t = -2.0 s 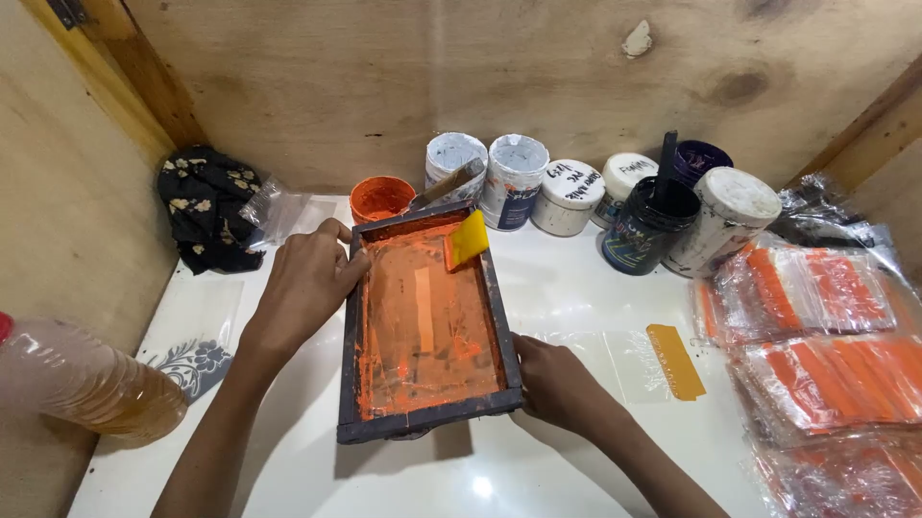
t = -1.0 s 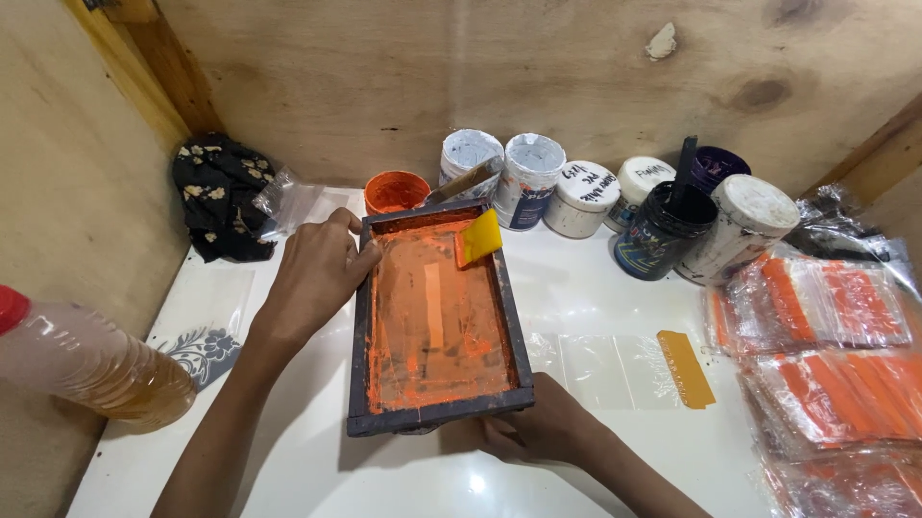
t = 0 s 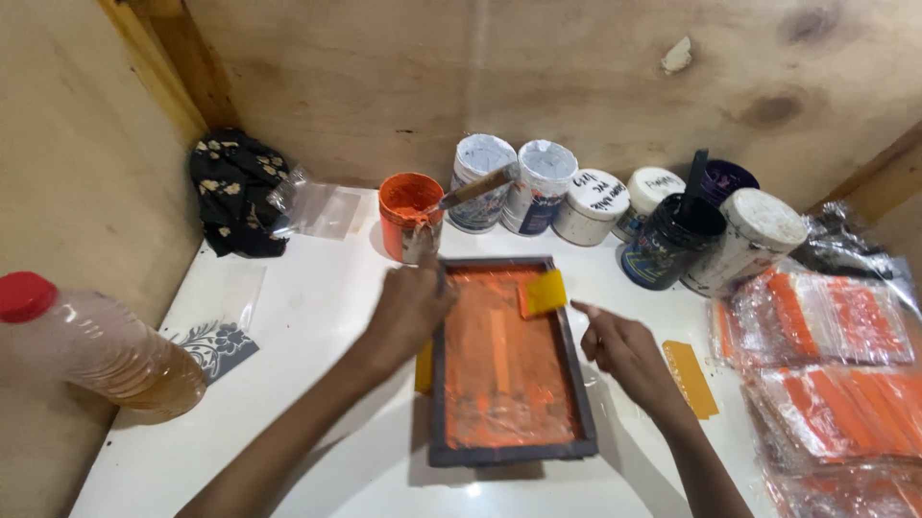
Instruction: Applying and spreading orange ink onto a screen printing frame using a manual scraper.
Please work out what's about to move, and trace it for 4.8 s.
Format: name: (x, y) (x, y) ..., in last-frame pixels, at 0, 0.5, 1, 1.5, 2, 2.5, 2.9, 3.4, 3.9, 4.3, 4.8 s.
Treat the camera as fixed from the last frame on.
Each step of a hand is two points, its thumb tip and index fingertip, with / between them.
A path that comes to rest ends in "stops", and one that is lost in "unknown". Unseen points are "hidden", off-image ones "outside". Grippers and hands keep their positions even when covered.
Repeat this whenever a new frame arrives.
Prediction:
dark wooden screen printing frame with orange ink: (507, 360) (544, 372) (579, 375) (567, 383) stops
yellow scraper: (543, 294) (578, 319) (604, 322) (591, 327) (589, 329) (588, 331) (588, 331) (588, 332) (578, 335) (567, 316) (562, 321)
left hand: (453, 290)/(434, 271) (495, 296)/(478, 282) (454, 330)/(469, 334) (457, 340)/(468, 344) (459, 342)/(465, 342) (457, 343)/(466, 340) (450, 338)/(465, 328) (559, 462)/(535, 361) (550, 470)/(528, 365) stops
right hand: (594, 307)/(568, 325) (589, 348)/(589, 358) (615, 349)/(622, 362) (602, 359)/(601, 335) (602, 361)/(600, 332) (598, 363)/(600, 332) (602, 363)/(608, 331) (598, 331)/(610, 314) (590, 333)/(594, 327) (583, 321)/(583, 306) (583, 332)/(567, 321)

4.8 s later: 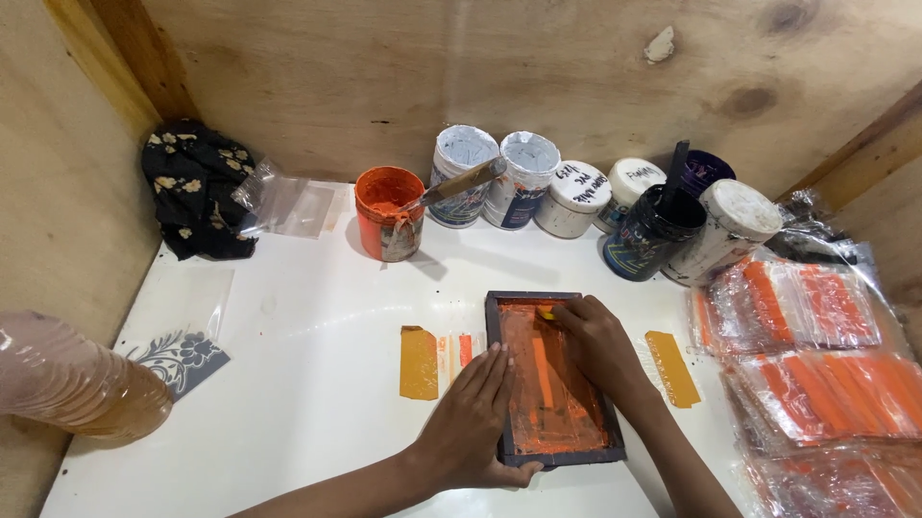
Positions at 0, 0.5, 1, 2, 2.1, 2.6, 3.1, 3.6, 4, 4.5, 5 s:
yellow scraper: (546, 314) (548, 338) (558, 324) (534, 321) (533, 328) (536, 368) (541, 402) (565, 388) (558, 425) (548, 391) (543, 333)
right hand: (568, 324)/(552, 314) (560, 351)/(554, 342) (569, 321)/(566, 309) (549, 327)/(538, 316) (552, 336)/(539, 323) (553, 382)/(541, 360) (559, 422)/(549, 395) (585, 387)/(570, 374) (567, 418)/(553, 403) (550, 394)/(553, 380) (542, 333)/(541, 321)

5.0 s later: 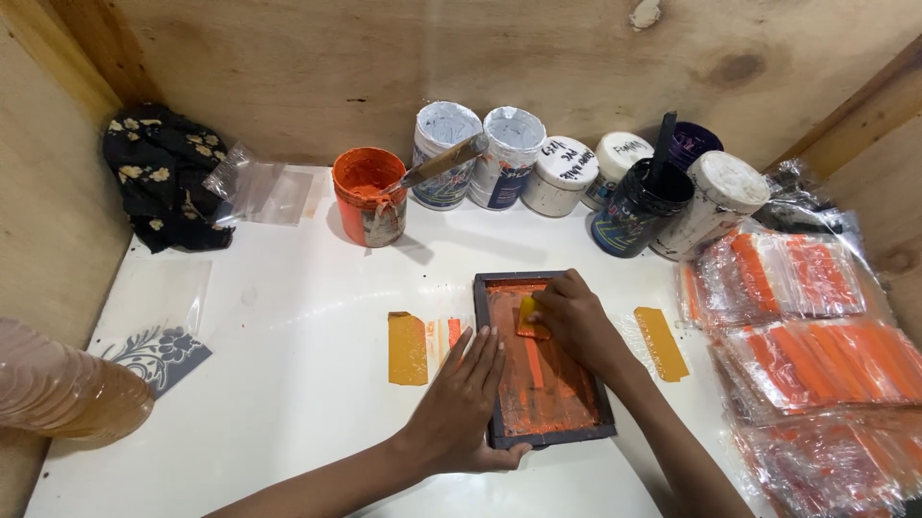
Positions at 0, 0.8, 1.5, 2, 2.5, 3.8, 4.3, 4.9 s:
yellow scraper: (532, 315) (573, 298) (567, 305) (569, 304) stops
left hand: (529, 450)/(506, 346) (434, 331)/(430, 304) (433, 323)/(443, 323) (445, 334)/(439, 298) (451, 335)/(428, 283) (447, 341)/(417, 277) stops
right hand: (531, 315)/(530, 303) (591, 289)/(587, 272) (573, 300)/(575, 276) (574, 301)/(577, 277) (572, 317)/(573, 283) (578, 333)/(573, 303) stops

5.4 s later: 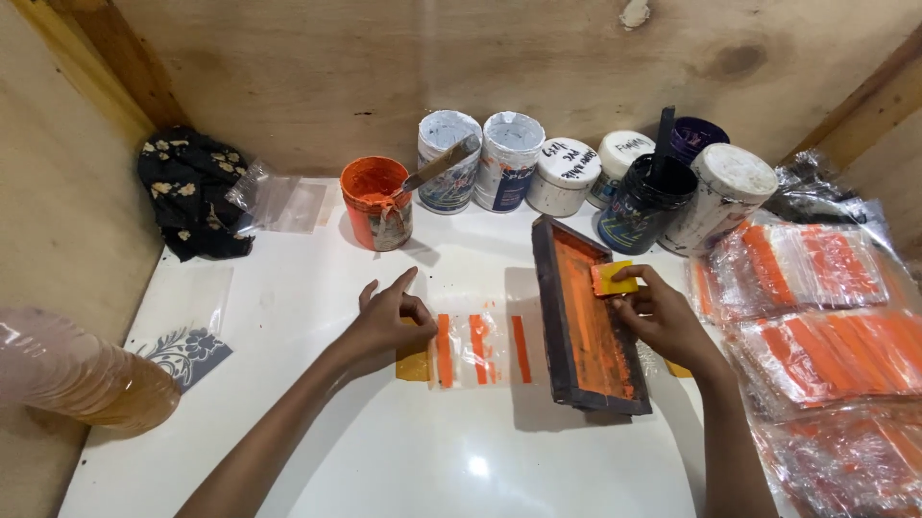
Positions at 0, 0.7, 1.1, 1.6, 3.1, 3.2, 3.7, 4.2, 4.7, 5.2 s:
dark wooden screen printing frame with orange ink: (591, 319) (552, 347) stops
yellow scraper: (614, 278) (579, 295) (576, 296) (575, 296) (542, 291) (543, 296) (550, 323) (540, 290) (526, 289) (528, 303)
strip of clear plastic bags: (483, 350) (454, 347) (448, 334) stops
left hand: (437, 334)/(414, 275) (429, 323)/(408, 269) (451, 322)/(436, 258) (520, 430)/(503, 329) (520, 446)/(504, 335) stops
right hand: (618, 309)/(617, 282) (589, 323)/(580, 298) (586, 325)/(577, 299) (582, 293)/(596, 275) (563, 295)/(552, 291) (562, 299)/(556, 297) (559, 331)/(560, 327) (553, 290)/(546, 279) (538, 295)/(532, 288) (553, 307)/(538, 301)

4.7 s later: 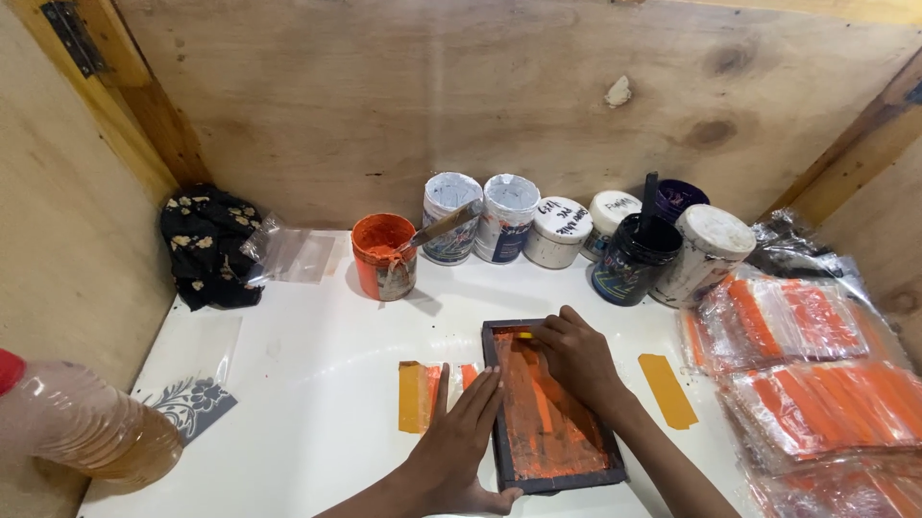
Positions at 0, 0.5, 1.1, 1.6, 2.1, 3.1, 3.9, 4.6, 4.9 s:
yellow scraper: (524, 338) (526, 353) (533, 388) (540, 424) (568, 412) (549, 432) (543, 394) (536, 339) (579, 323)
left hand: (524, 501)/(505, 384) (522, 501)/(504, 385) (523, 501)/(503, 384) (522, 500)/(505, 386) (519, 501)/(505, 386) (522, 501)/(503, 387) (521, 501)/(503, 385) (521, 501)/(503, 384) (486, 415)/(477, 350)
right hand: (536, 344)/(530, 338) (550, 356)/(537, 351) (554, 400)/(543, 383) (560, 437)/(551, 417) (583, 408)/(573, 386) (548, 431)/(550, 411) (542, 391)/(542, 374) (536, 335)/(540, 319) (589, 318)/(592, 294)

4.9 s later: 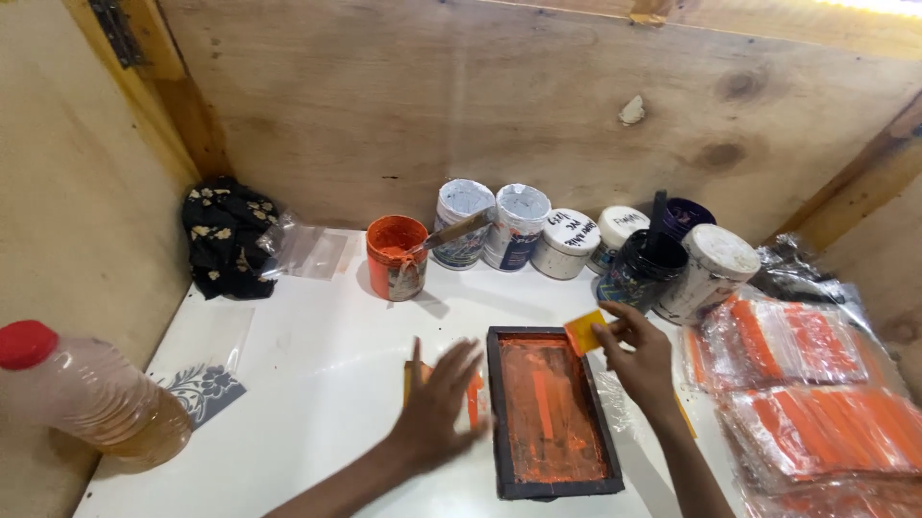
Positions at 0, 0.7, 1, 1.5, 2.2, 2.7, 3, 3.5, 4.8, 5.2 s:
yellow scraper: (585, 332) (574, 360) (575, 359) (575, 359) stops
left hand: (490, 416)/(484, 353) (457, 373)/(455, 363) (455, 377)/(448, 342) (456, 382)/(434, 322) (453, 362)/(434, 328) (462, 374)/(440, 330) (461, 380)/(441, 330) (459, 379)/(441, 330) (464, 384)/(433, 336) (462, 388)/(433, 336)
right hand: (594, 328)/(599, 305) (580, 352)/(580, 334) (571, 357)/(577, 334) (570, 363)/(580, 326) (570, 363)/(580, 324) (571, 362)/(580, 326) (580, 381)/(582, 328) (583, 385)/(576, 338) (597, 388)/(588, 364) (597, 388)/(590, 365)

